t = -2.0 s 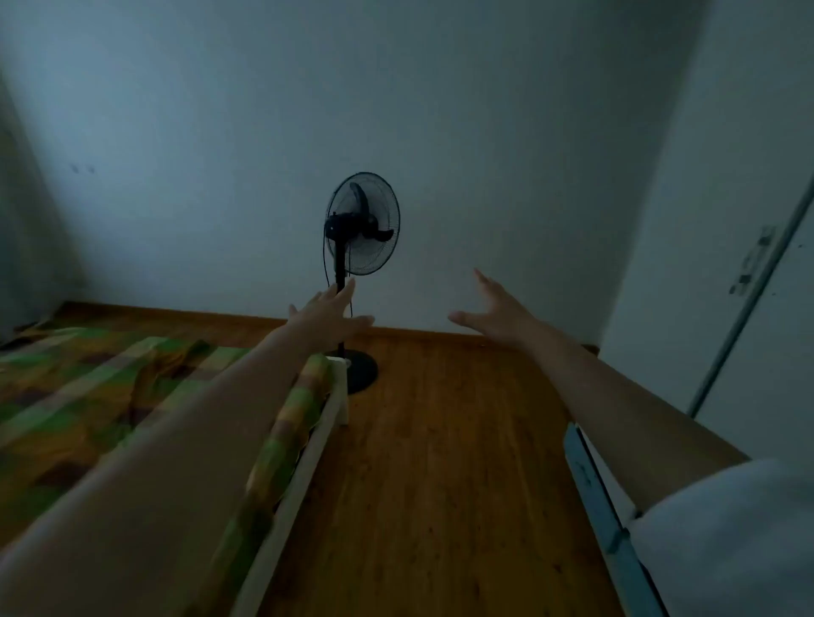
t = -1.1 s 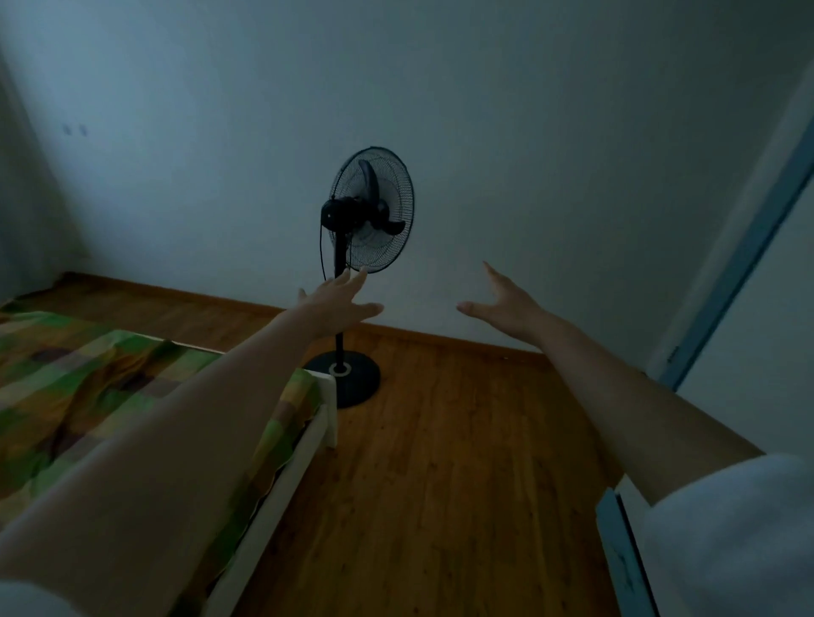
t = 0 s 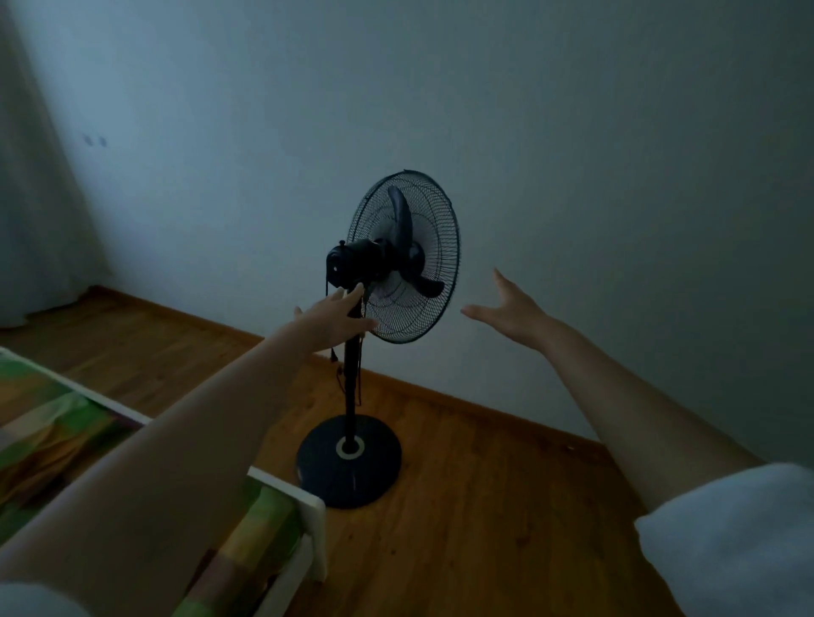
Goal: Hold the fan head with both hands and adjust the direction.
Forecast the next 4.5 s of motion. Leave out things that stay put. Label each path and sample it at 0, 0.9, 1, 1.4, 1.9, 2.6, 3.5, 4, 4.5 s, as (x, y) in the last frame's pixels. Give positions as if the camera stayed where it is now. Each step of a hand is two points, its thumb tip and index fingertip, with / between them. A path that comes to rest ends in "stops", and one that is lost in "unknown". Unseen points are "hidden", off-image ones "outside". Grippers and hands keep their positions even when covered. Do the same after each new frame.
left hand: (377, 320)/(360, 282) (341, 268)/(327, 254) (335, 269)/(321, 257) unknown
right hand: (459, 305)/(494, 266) (386, 261)/(406, 243) (377, 262)/(396, 246) (361, 285)/(373, 273) (346, 306)/(351, 300) (342, 318)/(357, 313) (349, 331)/(357, 324) unknown

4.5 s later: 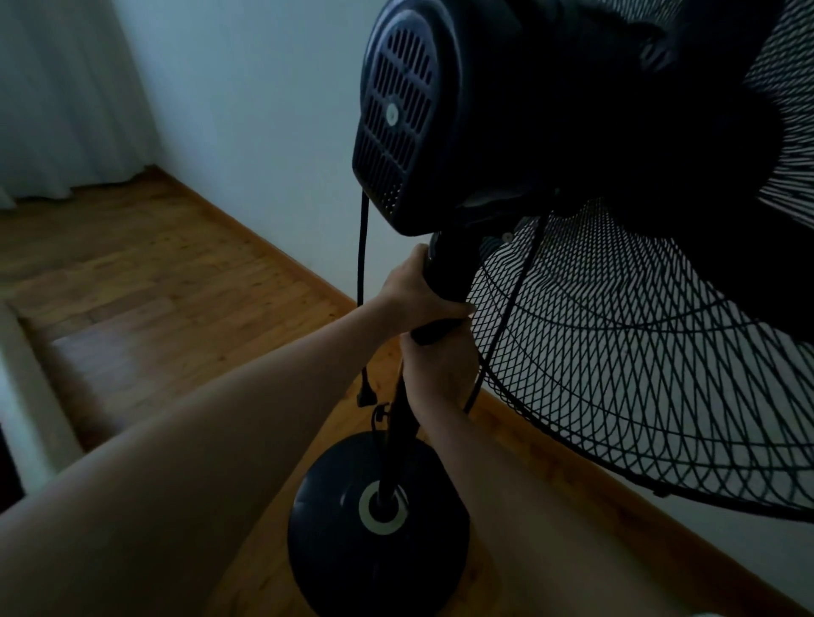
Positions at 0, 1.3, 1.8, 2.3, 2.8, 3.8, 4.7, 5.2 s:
black pedestal fan: (515, 172) (501, 209) (498, 207) (505, 211) (508, 211) outside hidden hidden
left hand: (471, 307)/(442, 251) (481, 294)/(421, 248) (483, 295)/(423, 244) (482, 294)/(425, 247) (481, 284)/(431, 237) outside unknown

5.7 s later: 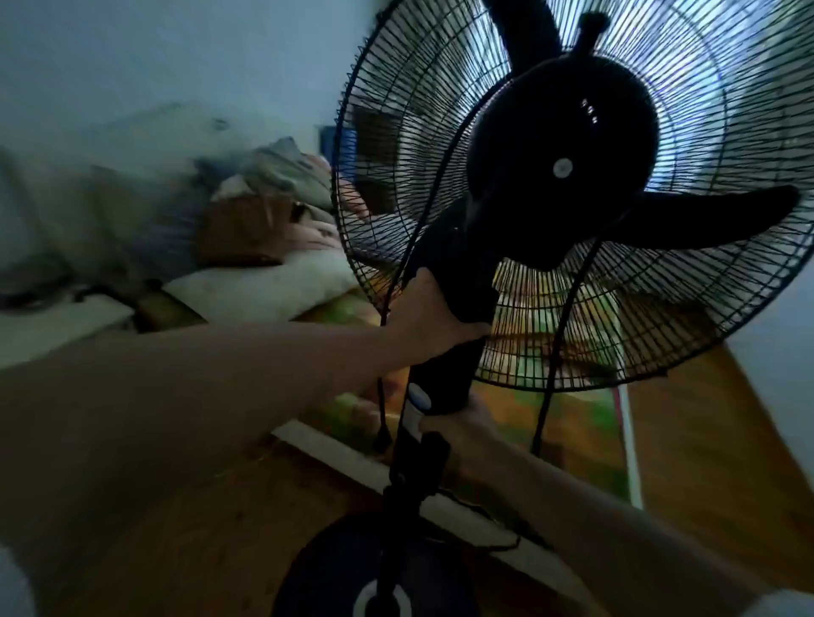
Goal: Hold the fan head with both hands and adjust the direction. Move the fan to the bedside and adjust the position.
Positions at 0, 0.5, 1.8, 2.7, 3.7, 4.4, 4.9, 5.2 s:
black pedestal fan: (524, 223) (267, 185) (13, 320) outside outside stops
left hand: (490, 327)/(443, 277) (247, 263)/(201, 225) outside outside outside outside outside outside
right hand: (415, 428)/(430, 395) (212, 359)/(228, 333) outside/(1, 428) outside outside outside outside (6, 155)/(64, 137)

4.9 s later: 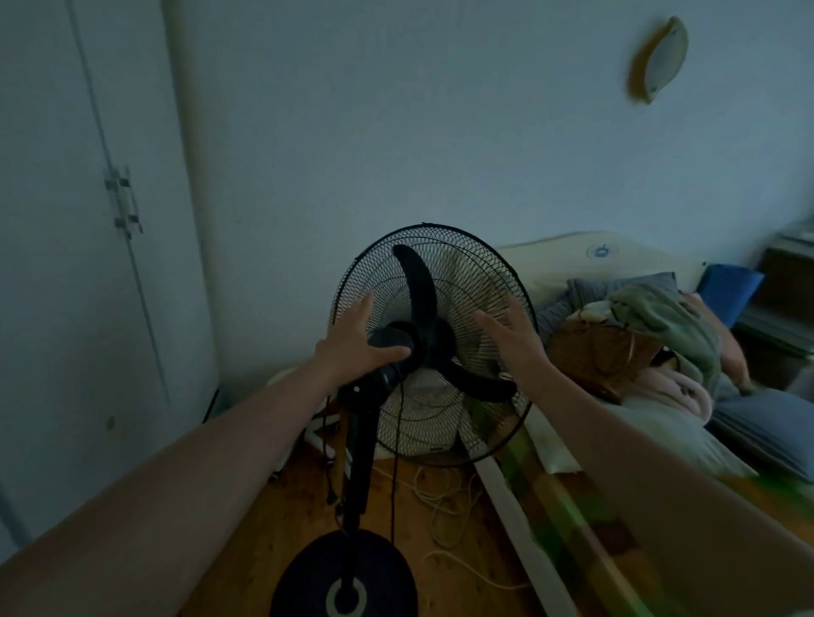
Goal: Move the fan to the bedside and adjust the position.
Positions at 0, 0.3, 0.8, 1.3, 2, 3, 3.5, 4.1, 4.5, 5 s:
left hand: (411, 350)/(368, 286) (445, 351)/(412, 293) (431, 345)/(409, 294) (400, 375)/(397, 327) (384, 374)/(390, 328) (371, 366)/(386, 326) (366, 363)/(386, 326) (363, 357)/(385, 323) (362, 359)/(385, 323) (433, 275)/(435, 243)
right hand: (475, 307)/(506, 288) (532, 310)/(560, 296) (502, 306)/(538, 295) (487, 325)/(526, 306) (488, 344)/(524, 315) (475, 346)/(507, 318) (467, 345)/(497, 319) (454, 345)/(484, 316) (452, 343)/(486, 317) (477, 315)/(524, 312)

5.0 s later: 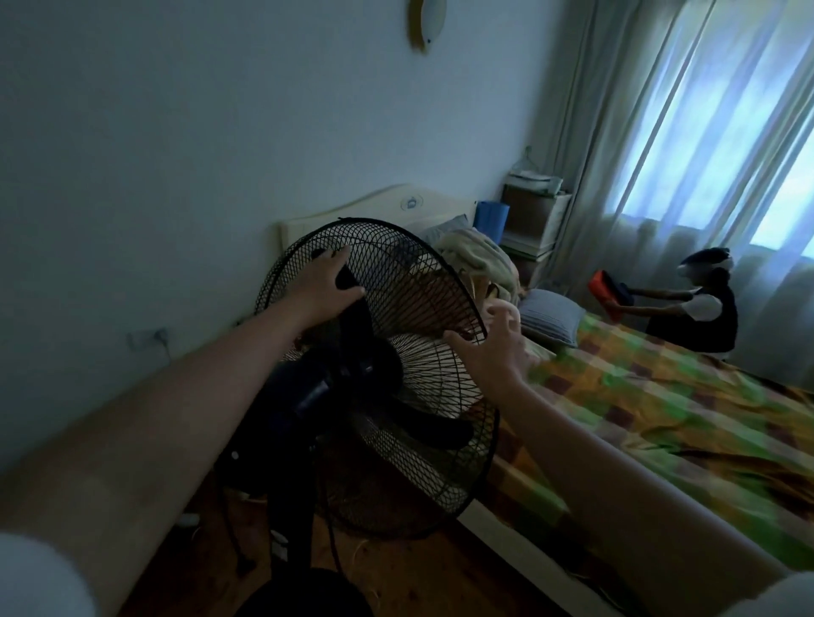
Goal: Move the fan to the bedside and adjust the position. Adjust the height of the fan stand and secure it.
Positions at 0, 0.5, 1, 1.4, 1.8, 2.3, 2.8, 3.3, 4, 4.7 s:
black pedestal fan: (318, 394) (353, 393) (351, 395) (337, 394) (328, 393) (320, 399) (319, 403) (325, 401) (275, 437) (275, 437)
left hand: (364, 286)/(346, 241) (451, 281)/(437, 247) (443, 283)/(436, 251) (435, 284)/(427, 248) (422, 280)/(415, 242) (413, 286)/(405, 241) (410, 291)/(400, 241) (418, 290)/(412, 240) (217, 311)/(176, 246) (180, 530)/(177, 513)
right hand: (448, 328)/(488, 309) (426, 337)/(473, 303) (425, 339)/(469, 304) (417, 342)/(464, 304) (404, 342)/(453, 303) (398, 356)/(449, 307) (396, 363)/(449, 309) (403, 357)/(462, 310) (285, 304)/(334, 249) (275, 462)/(288, 428)

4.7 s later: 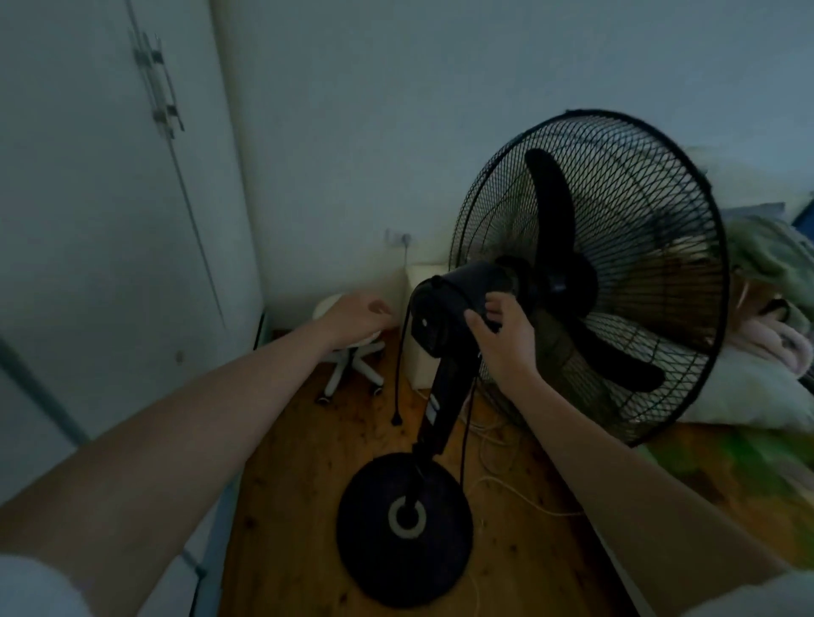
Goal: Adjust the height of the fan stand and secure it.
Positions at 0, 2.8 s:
black pedestal fan: (464, 305) (461, 363)
left hand: (396, 321)/(395, 314) (420, 463)/(430, 462)
right hand: (467, 310)/(484, 295) (415, 502)/(425, 479)

